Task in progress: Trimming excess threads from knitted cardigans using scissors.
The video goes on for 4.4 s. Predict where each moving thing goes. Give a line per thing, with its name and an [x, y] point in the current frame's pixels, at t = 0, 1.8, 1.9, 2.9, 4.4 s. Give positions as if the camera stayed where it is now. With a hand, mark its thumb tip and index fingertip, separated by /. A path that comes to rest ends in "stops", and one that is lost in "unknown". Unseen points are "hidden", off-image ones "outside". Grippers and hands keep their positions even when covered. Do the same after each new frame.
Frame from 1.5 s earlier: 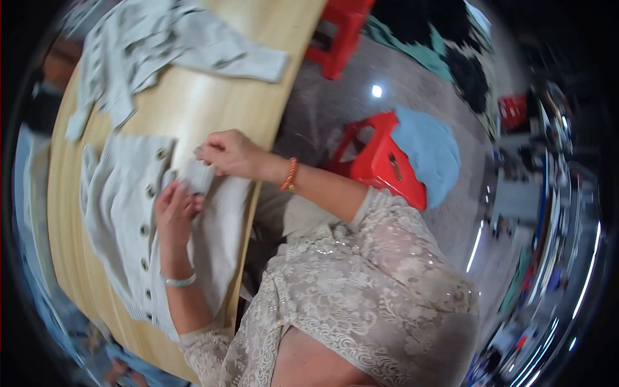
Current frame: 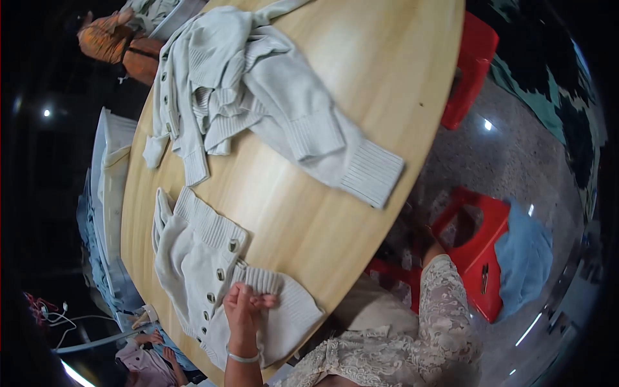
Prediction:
light grey buttoned cardigan: [221, 281] [217, 302] [220, 303] [219, 301] [216, 317]
red air blow gun with metal nozzle: hidden hidden hidden [386, 306] [353, 346]
left hand: [242, 288]/[250, 294] [252, 265]/[261, 261] [252, 263]/[261, 259] [252, 263]/[260, 259] [217, 292]/[222, 269]
right hand: [402, 214]/[413, 202] [414, 254]/[414, 253] [416, 260]/[416, 261] [393, 315]/[392, 309] [362, 344]/[345, 340]

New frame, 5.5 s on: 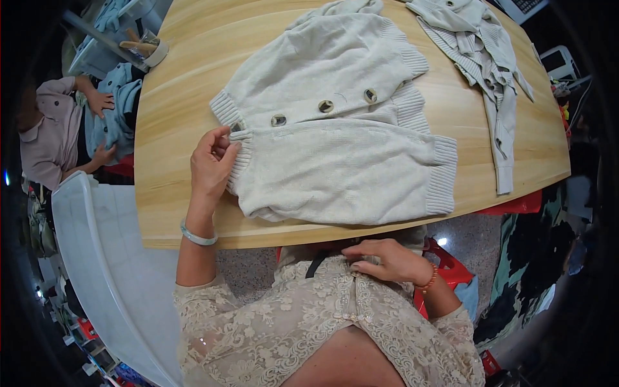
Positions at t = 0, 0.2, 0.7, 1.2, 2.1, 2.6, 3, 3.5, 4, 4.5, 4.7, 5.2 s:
light grey buttoned cardigan: [329, 126] [328, 125] [327, 119] [323, 113] [330, 116] [335, 114] [335, 116] [328, 114] [339, 121] [349, 111] [345, 113] [339, 118]
left hand: [236, 144]/[228, 128] [235, 147]/[228, 134] [234, 152]/[234, 146] [236, 161]/[236, 155] [247, 144]/[247, 142] [239, 151]/[242, 145] [241, 166]/[248, 157] [223, 145]/[227, 141] [270, 138]/[270, 133] [266, 129]/[267, 130] [268, 154]/[276, 139] [258, 149]/[264, 146]
right hand: [355, 268]/[345, 250] [424, 181]/[426, 156] [473, 109]/[471, 93] [248, 162]/[248, 150] [259, 174]/[254, 158] [254, 171]/[251, 148] [262, 171]/[255, 153] [277, 162]/[276, 153] [272, 161]/[274, 152] [272, 156]/[277, 133] [278, 155]/[285, 137] [281, 156]/[279, 152]

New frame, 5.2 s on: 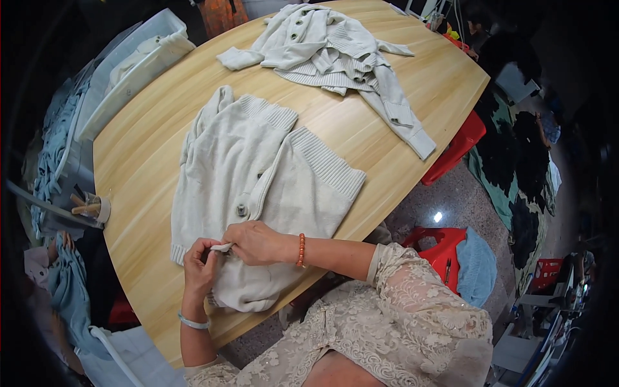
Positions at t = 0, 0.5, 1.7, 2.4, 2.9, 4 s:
light grey buttoned cardigan: [259, 193] [247, 208] [248, 210] [244, 209] [243, 206] [246, 209]
left hand: [216, 250]/[219, 246] [207, 232]/[202, 225] [229, 235]/[235, 227] [239, 212]/[237, 205] [250, 205]/[251, 208] [240, 213]/[233, 211]
right hand: [234, 247]/[231, 244] [250, 236]/[249, 231] [254, 226]/[246, 226] [271, 228]/[268, 224] [263, 222]/[258, 200] [297, 212]/[296, 205]

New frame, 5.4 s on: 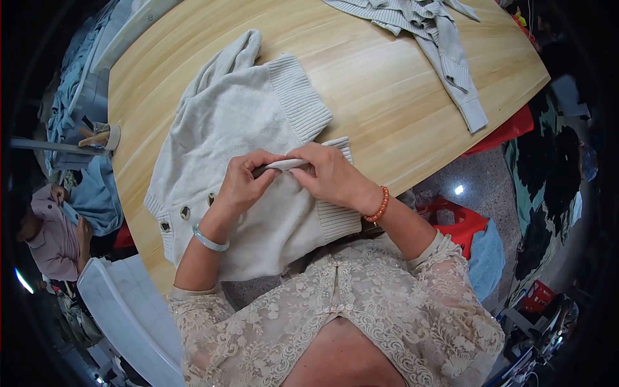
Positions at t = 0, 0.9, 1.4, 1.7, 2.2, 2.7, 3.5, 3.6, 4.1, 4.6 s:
light grey buttoned cardigan: [250, 169] [252, 178] [258, 174] [258, 173] [254, 177] [252, 180] [240, 193] [240, 193] [269, 200] [298, 254]
left hand: [276, 172]/[281, 162] [277, 171]/[267, 167] [296, 122]/[295, 126] [304, 136]/[306, 136] [307, 142]/[308, 143] [302, 156]/[304, 154] [248, 192]/[229, 165] [197, 205]/[167, 192] [238, 262]/[237, 246] [334, 257]/[331, 206]
right hand: [296, 169]/[291, 157] [326, 180]/[327, 170] [339, 167]/[337, 158] [322, 157]/[322, 148] [323, 156]/[318, 130] [331, 160]/[319, 144] [347, 142]/[346, 128] [356, 134]/[356, 112] [241, 254]/[208, 202] [281, 234]/[258, 195]

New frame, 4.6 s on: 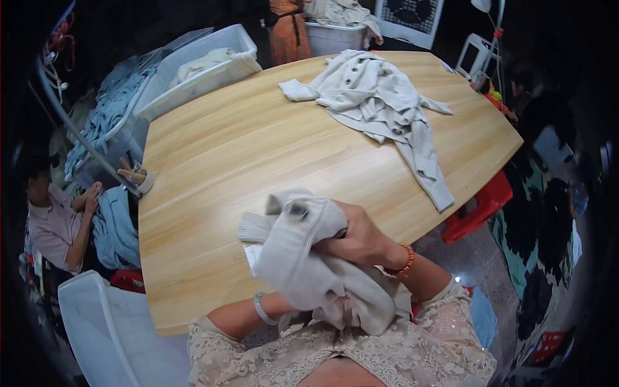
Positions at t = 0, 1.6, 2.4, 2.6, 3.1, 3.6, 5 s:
light grey buttoned cardigan: [372, 102] [382, 111] [381, 95] [388, 99] [385, 89] [362, 113] [388, 64]
light grey knitted cardigan: [353, 70] [355, 77] [400, 130] stops
left hand: [341, 287]/[340, 250] [333, 124]/[332, 112] [361, 118]/[373, 99] [343, 113]/[358, 94] [286, 91]/[294, 82] [263, 174]/[271, 168] outside
right hand: [313, 243]/[302, 218] [401, 178]/[406, 172] [417, 129]/[419, 124] [410, 162]/[411, 143] [413, 163]/[412, 144] [397, 170]/[394, 157] [489, 31]/[487, 28]

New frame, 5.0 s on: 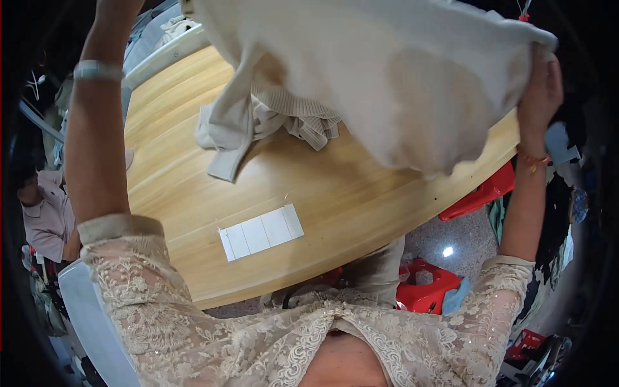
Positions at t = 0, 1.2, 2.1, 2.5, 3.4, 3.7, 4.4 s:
light grey buttoned cardigan: [372, 73] [271, 219] [277, 217] [279, 219] [278, 207] stops
red air blow gun with metal nozzle: hidden hidden hidden [326, 309] [406, 237] [376, 242] [380, 250]
right hand: [534, 50]/[531, 42] [377, 219]/[375, 219] [305, 282]/[302, 265] [340, 311]/[330, 300] [411, 248]/[415, 243] [385, 252]/[389, 244] [383, 261]/[388, 252]

